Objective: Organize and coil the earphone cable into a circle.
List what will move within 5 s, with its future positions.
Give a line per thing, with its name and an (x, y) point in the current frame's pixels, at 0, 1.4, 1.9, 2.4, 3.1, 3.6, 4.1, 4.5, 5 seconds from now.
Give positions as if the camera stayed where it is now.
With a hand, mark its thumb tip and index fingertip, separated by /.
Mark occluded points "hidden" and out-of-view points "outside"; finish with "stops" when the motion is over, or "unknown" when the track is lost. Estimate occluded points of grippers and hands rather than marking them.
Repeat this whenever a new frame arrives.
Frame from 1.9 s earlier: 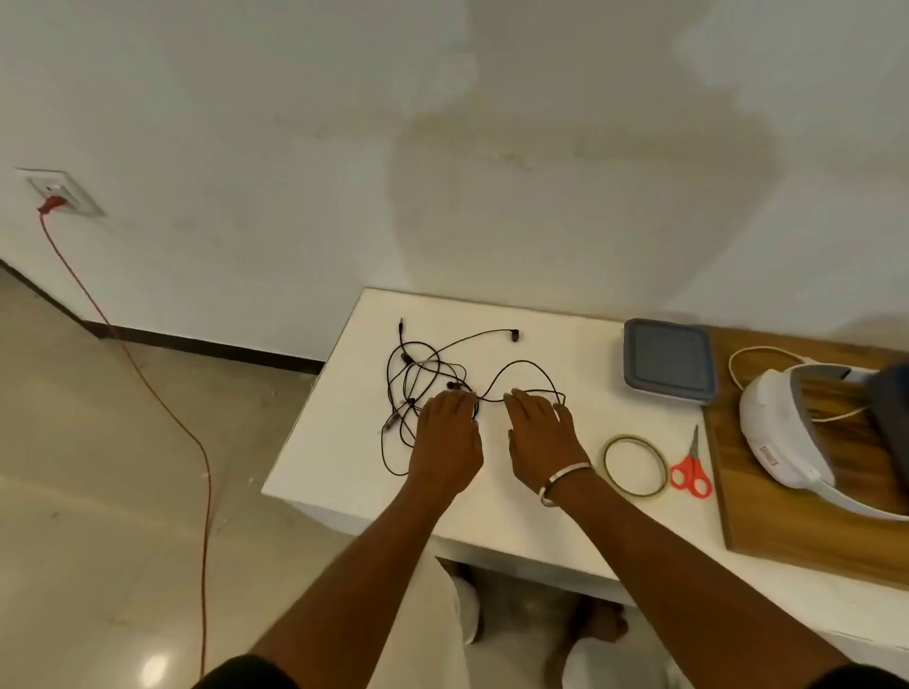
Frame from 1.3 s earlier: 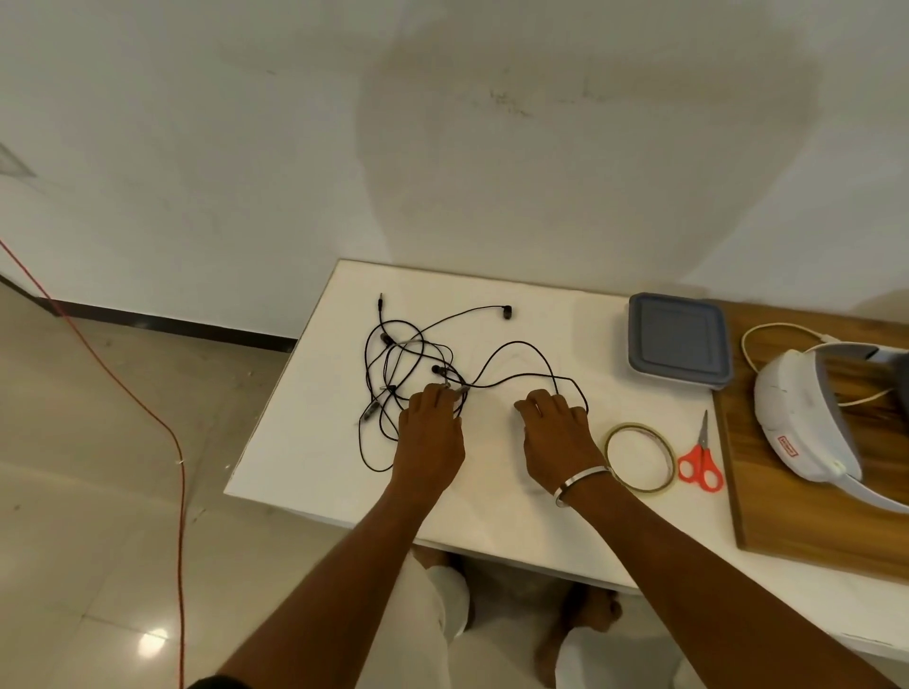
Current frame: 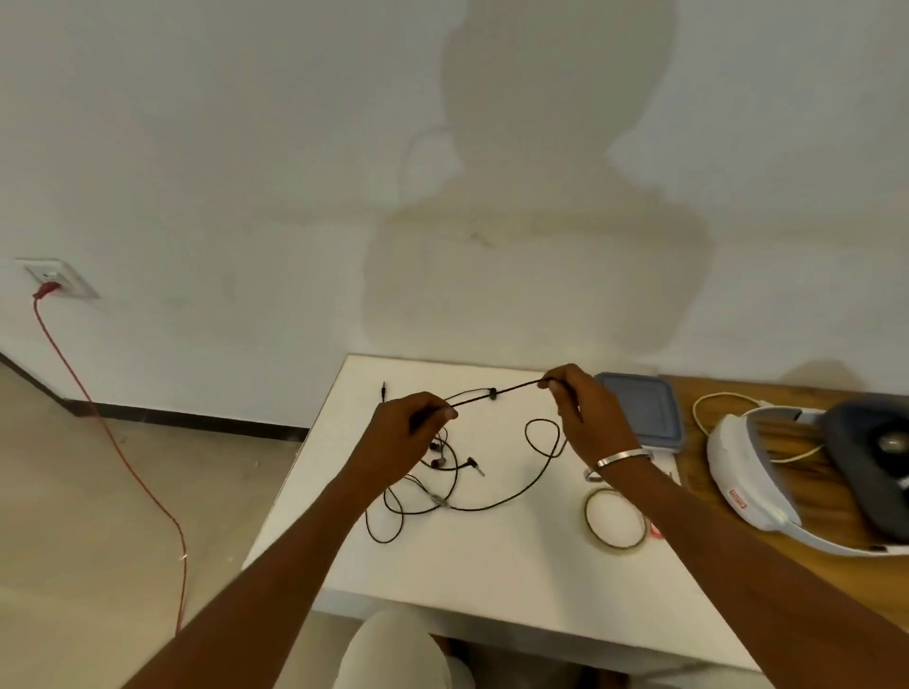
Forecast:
black earphones with angled plug: (490, 448) (505, 463) (485, 455) (470, 468) (466, 476) (478, 494) (500, 431) (509, 447) (512, 441)
left hand: (451, 407)/(454, 415) (491, 443)/(511, 440) (498, 423)/(501, 441) (523, 410)/(515, 424) (521, 412)/(516, 429) (509, 420)/(501, 430) (472, 434)/(456, 452) (508, 433)/(505, 442) (486, 442)/(474, 467)
right hand: (554, 382)/(542, 388) (529, 416)/(516, 434) (590, 419)/(578, 428) (532, 409)/(512, 402) (513, 480)/(510, 390) (536, 430)/(509, 403) (626, 436)/(617, 424) (501, 458)/(494, 414) (568, 428)/(538, 409)

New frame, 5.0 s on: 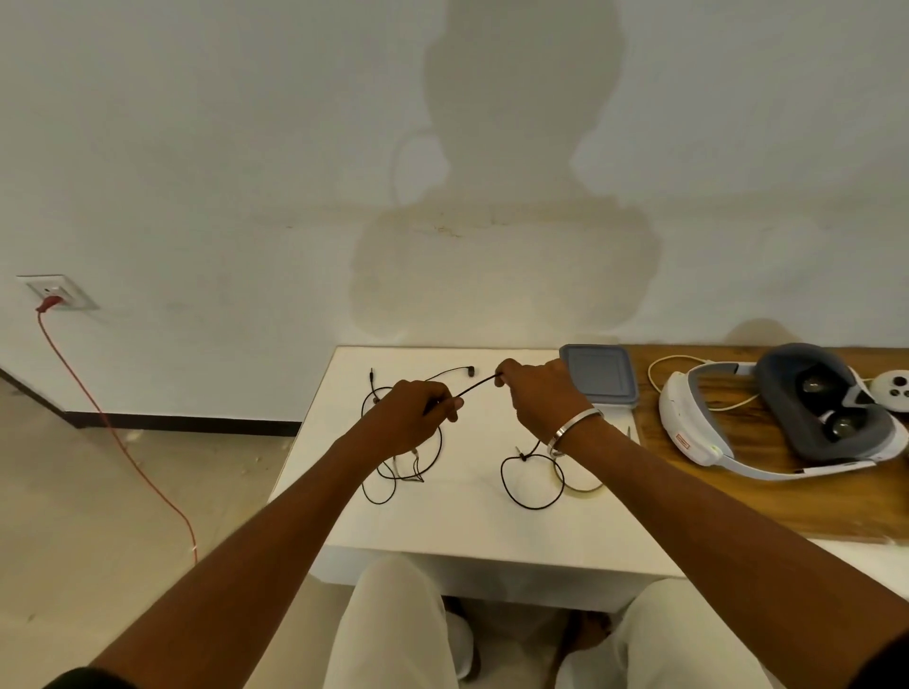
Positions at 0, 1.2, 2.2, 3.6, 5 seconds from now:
black earphones with angled plug: (480, 398) (476, 429) (490, 424) (487, 462) (490, 471)
left hand: (457, 399)/(448, 421) (459, 409)/(458, 416) (434, 401)/(444, 424) (463, 400)/(462, 425) (458, 415)/(459, 442)
right hand: (527, 383)/(501, 370) (473, 413)/(454, 397) (520, 397)/(508, 388) (472, 416)/(465, 414) (512, 433)/(495, 384)

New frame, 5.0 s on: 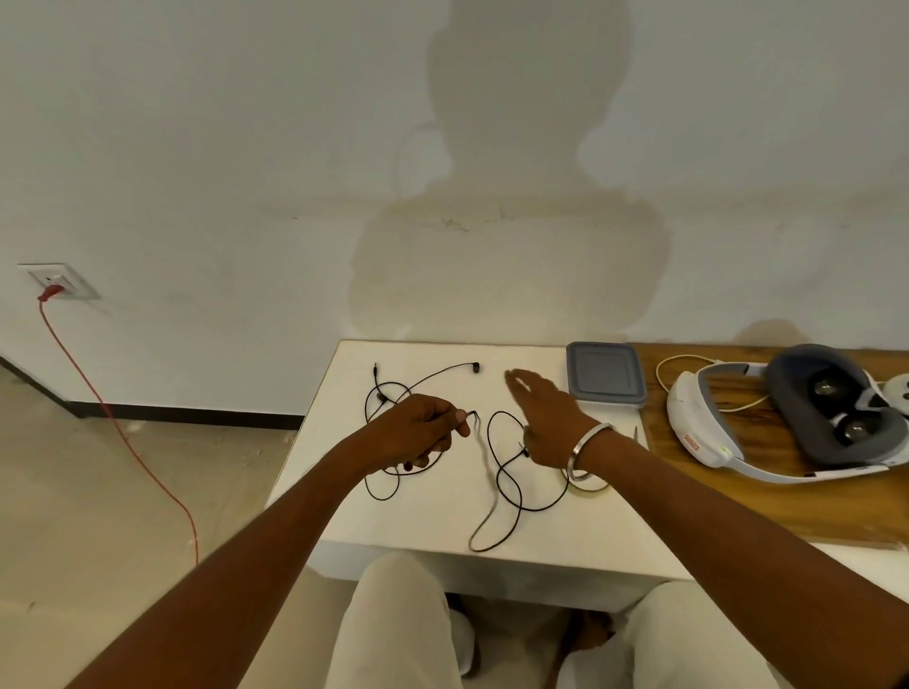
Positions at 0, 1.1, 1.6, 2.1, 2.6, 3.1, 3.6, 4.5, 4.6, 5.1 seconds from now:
black earphones with angled plug: (497, 469) (487, 459) (492, 454) (469, 451) (472, 443) (478, 450) (469, 443) (464, 437) (463, 437) (467, 455)
left hand: (465, 411)/(466, 439) (477, 400)/(491, 428) (475, 380)/(504, 397) (464, 386)/(485, 386) (456, 409)/(466, 419) (457, 428)/(476, 460) (459, 397)/(481, 416) (468, 412)/(484, 418) (463, 421)/(476, 425) (466, 441)/(472, 476)
right hand: (519, 431)/(503, 380) (501, 413)/(495, 416) (504, 427)/(501, 429) (472, 460)/(463, 474) (475, 437)/(467, 444) (479, 415)/(472, 417) (480, 417)/(464, 428) (461, 453)/(452, 466) (466, 450)/(457, 463) (478, 429)/(478, 431)

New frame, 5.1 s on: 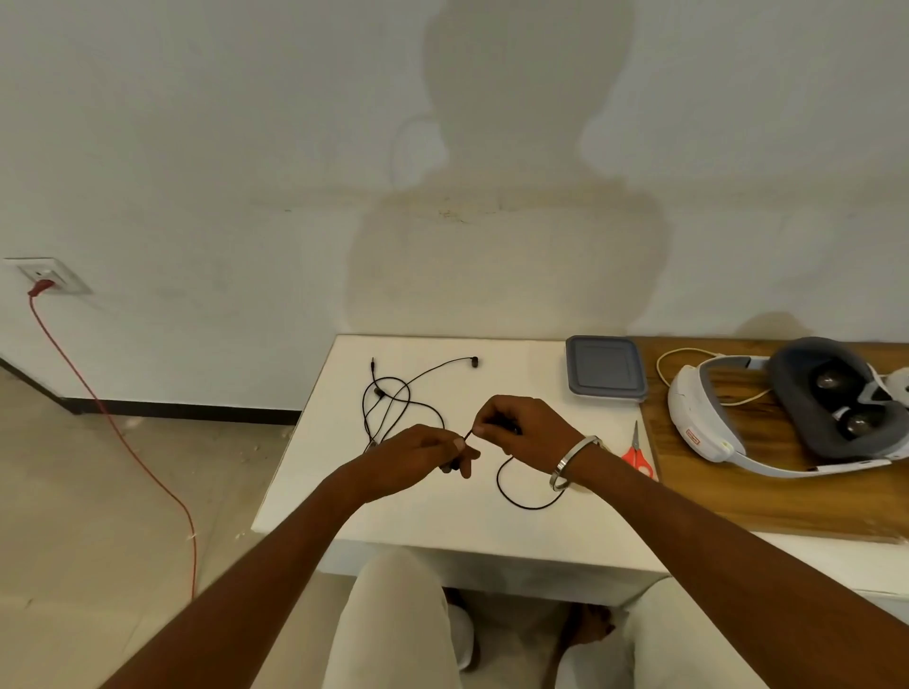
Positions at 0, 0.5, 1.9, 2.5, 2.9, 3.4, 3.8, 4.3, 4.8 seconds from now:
black earphones with angled plug: (466, 452) (461, 421) (459, 453) (449, 418) (446, 430) (458, 471) (448, 467) (447, 422) (441, 432)
left hand: (465, 438)/(471, 473) (453, 378)/(481, 398) (465, 414)/(487, 443) (443, 381)/(477, 389) (453, 415)/(475, 423) (468, 459)/(471, 495) (457, 427)/(449, 466) (434, 378)/(448, 414) (442, 395)/(465, 413)
right hand: (477, 426)/(477, 427) (484, 428)/(469, 437) (490, 417)/(496, 437) (464, 462)/(460, 488) (463, 460)/(456, 475) (476, 447)/(473, 451) (487, 435)/(473, 442) (470, 466)/(453, 476) (457, 463)/(446, 460)

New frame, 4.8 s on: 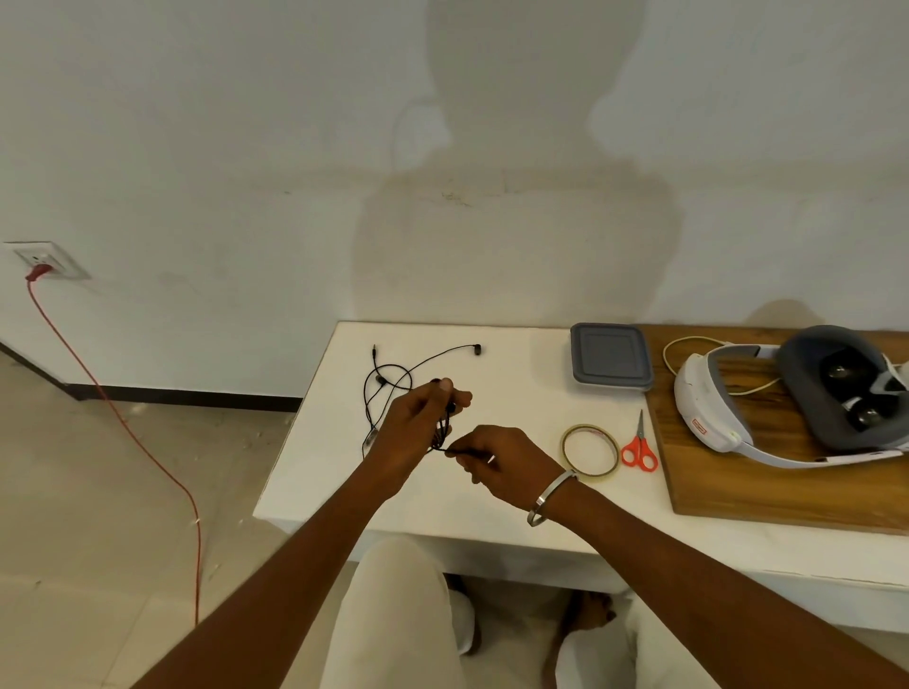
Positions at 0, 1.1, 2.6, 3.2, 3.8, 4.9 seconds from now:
black earphones with angled plug: (443, 420) (438, 412) (442, 418) (460, 406) (516, 386) (528, 393)
left hand: (445, 383)/(468, 401) (431, 384)/(454, 402) (430, 383)/(436, 404) (438, 388)/(438, 408) (486, 382)/(506, 386) (513, 375)/(499, 374)
right hand: (459, 452)/(448, 449) (437, 444)/(445, 442) (460, 430)/(445, 434) (463, 428)/(456, 426) (524, 400)/(518, 400) (535, 390)/(563, 381)

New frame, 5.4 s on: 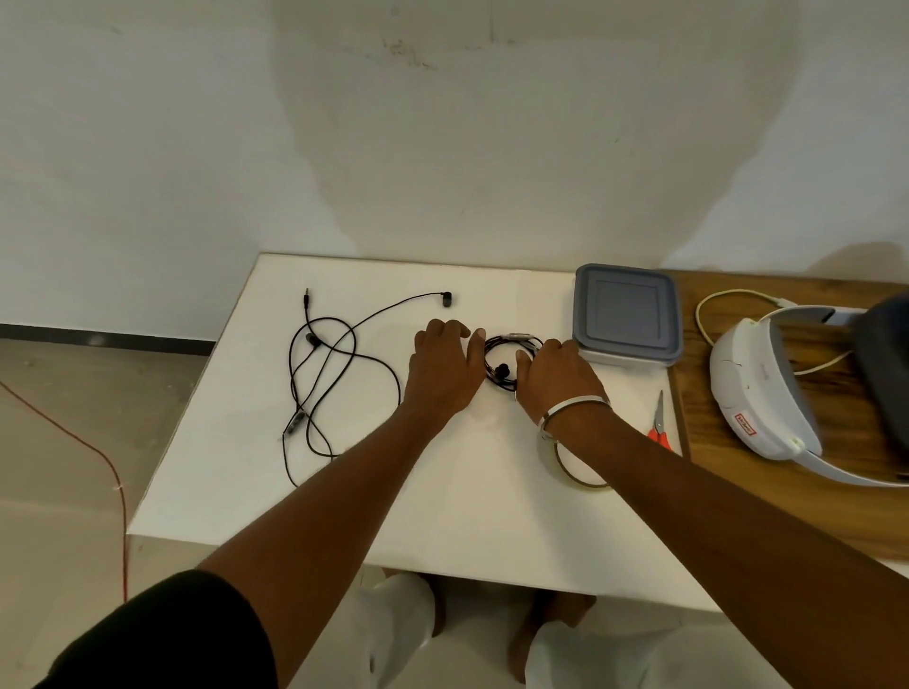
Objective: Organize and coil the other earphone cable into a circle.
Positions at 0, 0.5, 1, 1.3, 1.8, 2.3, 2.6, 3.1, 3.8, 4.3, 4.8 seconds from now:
black earphones with angled plug: (510, 361) (528, 355) stops
black earphones with straight plug: (337, 378) (337, 378) (337, 378) (317, 383) (317, 373) (281, 410) (225, 485) (246, 464) (238, 471) (295, 424) (274, 462)
left hand: (479, 334)/(465, 337) (329, 364)/(332, 345) (297, 389)/(298, 374) (297, 389)/(295, 372) (340, 348)/(352, 353) (328, 414)/(351, 391) (283, 380)/(308, 415) (186, 433)/(209, 474) (288, 336)/(306, 355) (226, 324)/(248, 337) (347, 360)/(341, 276)
right hand: (524, 350)/(549, 352) (434, 345)/(445, 331) (384, 373)/(389, 354) (384, 372)/(389, 365) (386, 337)/(380, 335) (361, 374)/(350, 374) (322, 386)/(315, 380) (353, 408)/(354, 408) (322, 348)/(326, 346) (364, 352)/(375, 361) (328, 349)/(332, 353)

